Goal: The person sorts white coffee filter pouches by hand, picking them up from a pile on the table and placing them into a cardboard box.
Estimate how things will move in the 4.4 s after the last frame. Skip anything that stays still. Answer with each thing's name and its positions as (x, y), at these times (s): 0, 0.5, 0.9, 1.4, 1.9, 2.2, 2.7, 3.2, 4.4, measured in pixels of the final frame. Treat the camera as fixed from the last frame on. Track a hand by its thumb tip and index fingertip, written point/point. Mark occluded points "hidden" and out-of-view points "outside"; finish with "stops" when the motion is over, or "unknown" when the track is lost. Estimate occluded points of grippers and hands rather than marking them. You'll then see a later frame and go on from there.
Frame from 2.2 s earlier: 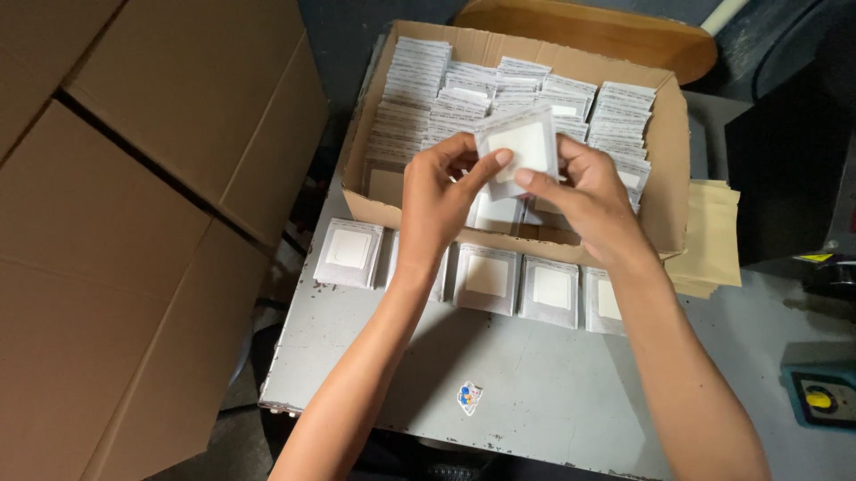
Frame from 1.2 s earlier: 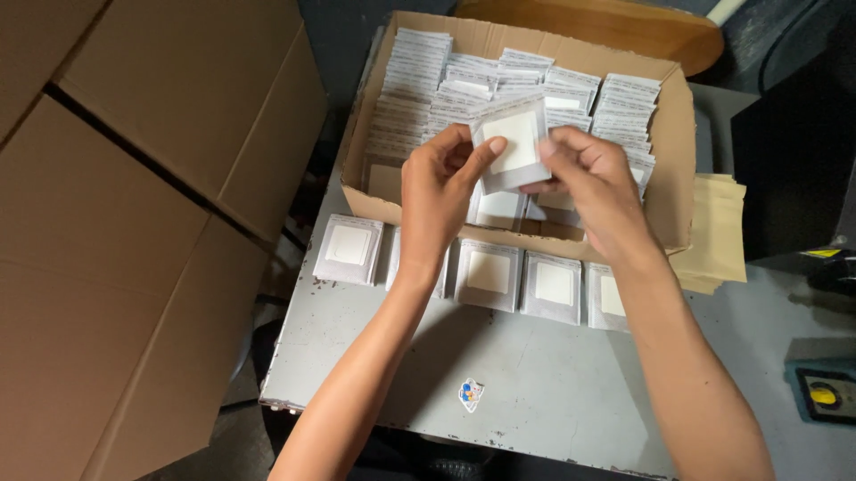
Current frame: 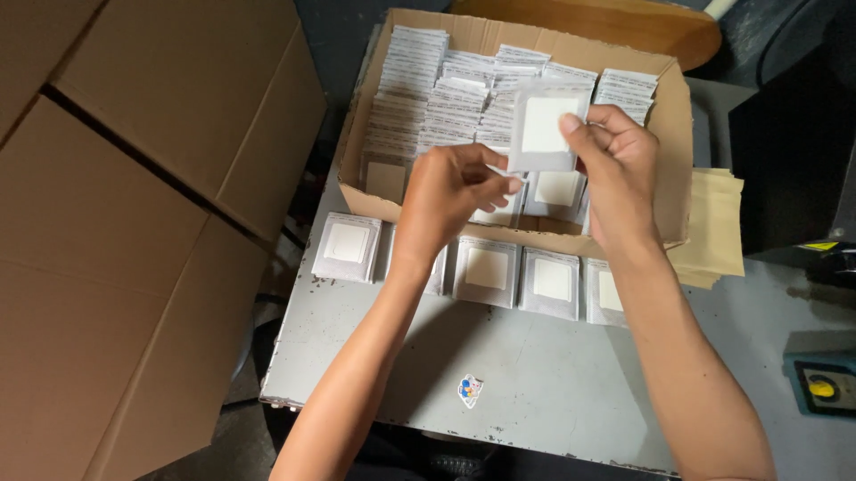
white coffee filter pouch: (548, 126) (523, 131) (533, 140) (495, 131) (511, 124) (511, 130) (508, 133) (506, 145) (539, 117)
left hand: (514, 189)/(514, 169) (485, 136)/(478, 118) (495, 162)/(510, 146) (489, 124)/(486, 120) (528, 172)/(487, 105) (516, 164)/(478, 108) (512, 170)/(453, 92) (505, 165)/(456, 99) (514, 168)/(465, 102)
right hand: (566, 116)/(563, 115) (556, 133)/(547, 117) (533, 142)/(545, 128) (501, 177)/(511, 160) (526, 154)/(535, 121) (527, 153)/(532, 119) (533, 147)/(547, 96) (529, 150)/(546, 102) (562, 125)/(570, 115)

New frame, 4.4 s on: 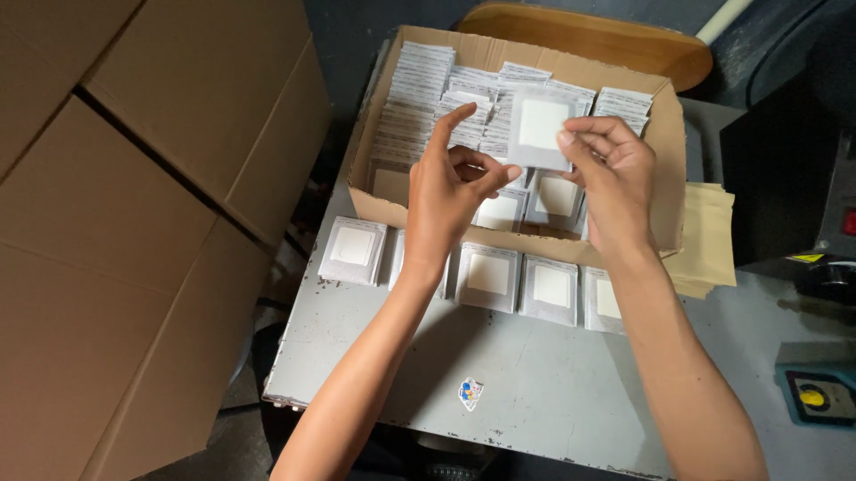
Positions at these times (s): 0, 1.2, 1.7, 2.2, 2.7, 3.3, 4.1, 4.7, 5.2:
white coffee filter pouch: (542, 127) (522, 148) (520, 154) (529, 148) (561, 230) (554, 288) stops
left hand: (519, 172)/(473, 110) (502, 166)/(495, 167) (497, 162)/(496, 169) (499, 166)/(500, 160) (525, 250)/(521, 219) (526, 298)/(530, 276) (529, 291)/(533, 278) (529, 289)/(538, 280) (511, 291)/(518, 277)
right hand: (564, 135)/(571, 126) (542, 161)/(557, 155) (552, 167)/(558, 164) (563, 163)/(575, 164) (599, 243)/(611, 229) (589, 299)/(582, 286) (609, 294)/(596, 291) (581, 308)/(582, 288) (543, 323)/(542, 305)

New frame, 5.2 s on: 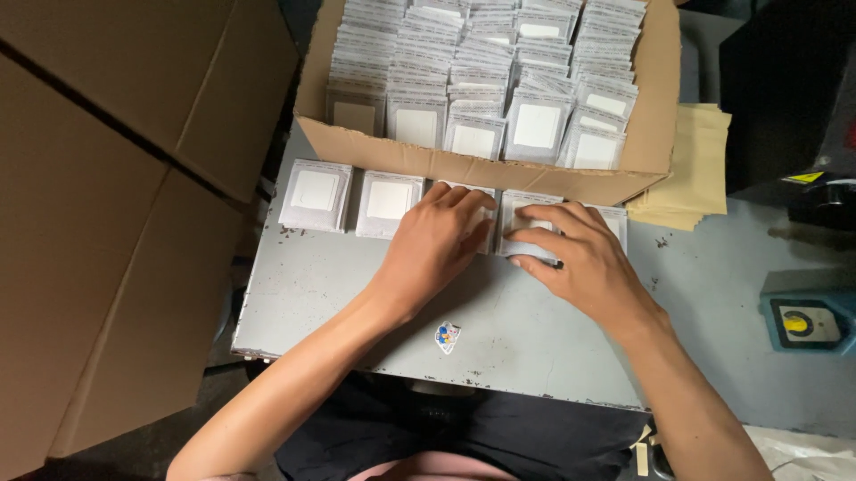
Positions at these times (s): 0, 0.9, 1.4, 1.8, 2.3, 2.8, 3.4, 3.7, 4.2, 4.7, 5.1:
white coffee filter pouch: (473, 140) (473, 140) (473, 140) (473, 140) (473, 140) (473, 140) (473, 140) (474, 139) (474, 108) (492, 71) (490, 89)
left hand: (481, 225)/(489, 210) (479, 229)/(487, 211) (483, 231)/(489, 212) (472, 189)/(478, 182) (376, 78)/(384, 58) (431, 114)/(448, 89) (429, 114)/(446, 86) (428, 110)/(445, 87) (437, 101)/(436, 90) (456, 109)/(447, 81) (461, 108)/(450, 90)
right hand: (518, 259)/(516, 239) (514, 254)/(509, 243) (512, 257)/(507, 245) (531, 241)/(535, 208) (624, 169)/(606, 193) (505, 129)/(495, 105) (502, 135)/(492, 110) (508, 129)/(497, 123) (502, 82)/(494, 69) (468, 110)/(476, 67) (475, 121)/(483, 80)

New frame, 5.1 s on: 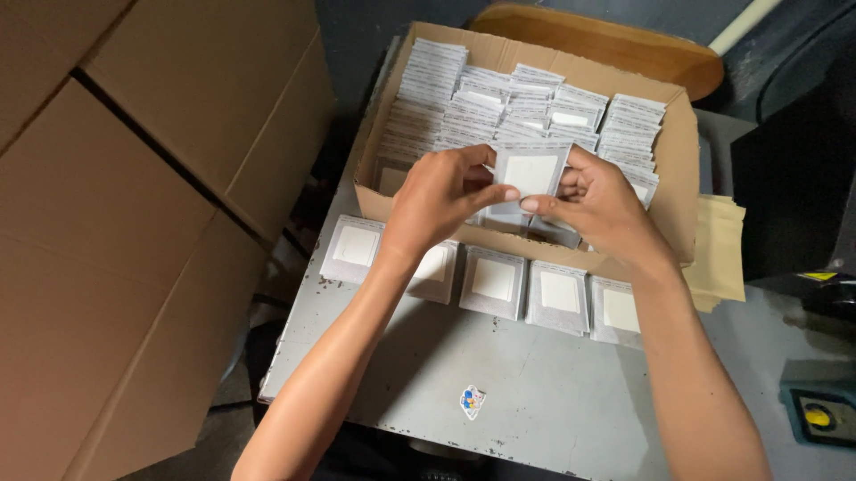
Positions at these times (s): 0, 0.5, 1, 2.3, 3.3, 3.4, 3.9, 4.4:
white coffee filter pouch: (530, 174) (517, 159) (526, 186) (515, 194) (531, 201) (527, 202) stops
left hand: (516, 198)/(504, 180) (488, 157)/(488, 169) (504, 194)/(494, 182) (502, 161)/(502, 168) (517, 182)/(505, 171) (511, 182)/(504, 183) (508, 169)/(503, 182) (510, 186)/(508, 189)
right hand: (522, 207)/(530, 171) (527, 173)/(521, 192) (532, 175)/(535, 172) (544, 169)/(537, 172) (538, 184)/(537, 178) (537, 182)/(531, 181) (537, 173)/(532, 172) (528, 179)/(524, 174)

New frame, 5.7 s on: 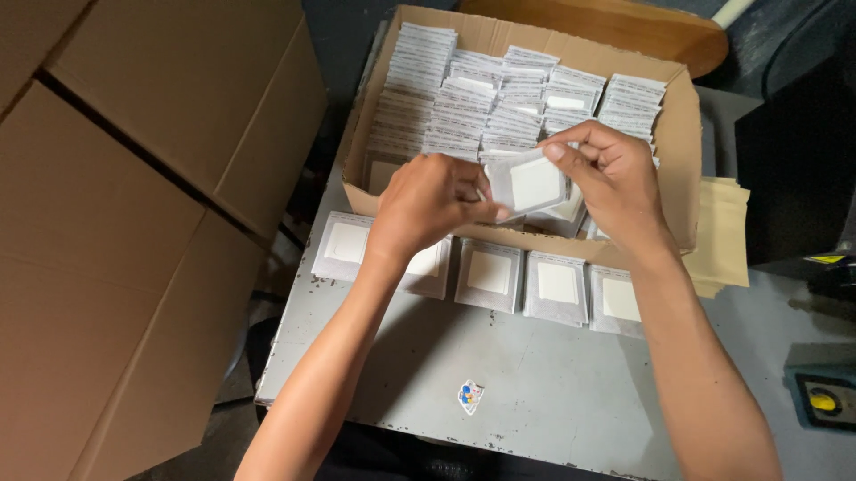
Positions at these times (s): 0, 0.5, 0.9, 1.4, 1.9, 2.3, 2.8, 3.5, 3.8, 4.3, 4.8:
white coffee filter pouch: (532, 183) (539, 182) (525, 156) (531, 167) (524, 176) (528, 163) (521, 144) (518, 157) (515, 152) stops
left hand: (495, 218)/(485, 208) (488, 197)/(523, 158) (510, 167)/(501, 167) (501, 195)/(492, 187) (502, 203)/(496, 167) (511, 190)/(498, 162) (519, 178)/(488, 163) (502, 167)/(492, 148) (507, 177)/(494, 141) (490, 152)/(488, 154) (511, 185)/(474, 101)
right hand: (544, 145)/(541, 145) (557, 150)/(553, 138) (551, 154)/(548, 138) (537, 165)/(544, 149) (543, 161)/(552, 125) (526, 192)/(541, 115) (520, 191)/(528, 130) (530, 173)/(534, 153) (526, 185)/(533, 149) (535, 175)/(540, 168) (532, 178)/(546, 122)

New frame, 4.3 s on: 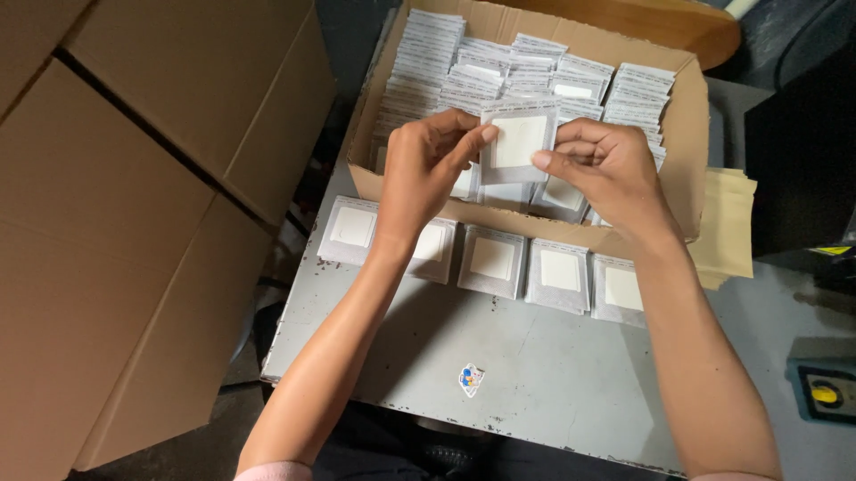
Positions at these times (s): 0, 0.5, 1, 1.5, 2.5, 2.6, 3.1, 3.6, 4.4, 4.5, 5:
white coffee filter pouch: (518, 142) (515, 137) (517, 139) (518, 137) (509, 149) (484, 164) (342, 248) (330, 248) stops
left hand: (494, 134)/(492, 136) (514, 166)/(480, 83) (507, 163)/(482, 74) (503, 151)/(478, 84) (477, 157)/(467, 132) (444, 170)/(427, 130) (316, 253)/(298, 220) (303, 249)/(291, 221) (296, 240)/(294, 226) (295, 239)/(293, 225) (283, 236)/(285, 223)
right hand: (539, 159)/(544, 152) (535, 161)/(551, 106) (526, 175)/(549, 107) (540, 150)/(554, 139) (545, 149)/(575, 121) (520, 164)/(549, 148) (381, 265)/(369, 250) (367, 254)/(350, 245) (358, 284)/(349, 256) (359, 281)/(351, 256) (365, 262)/(357, 243)

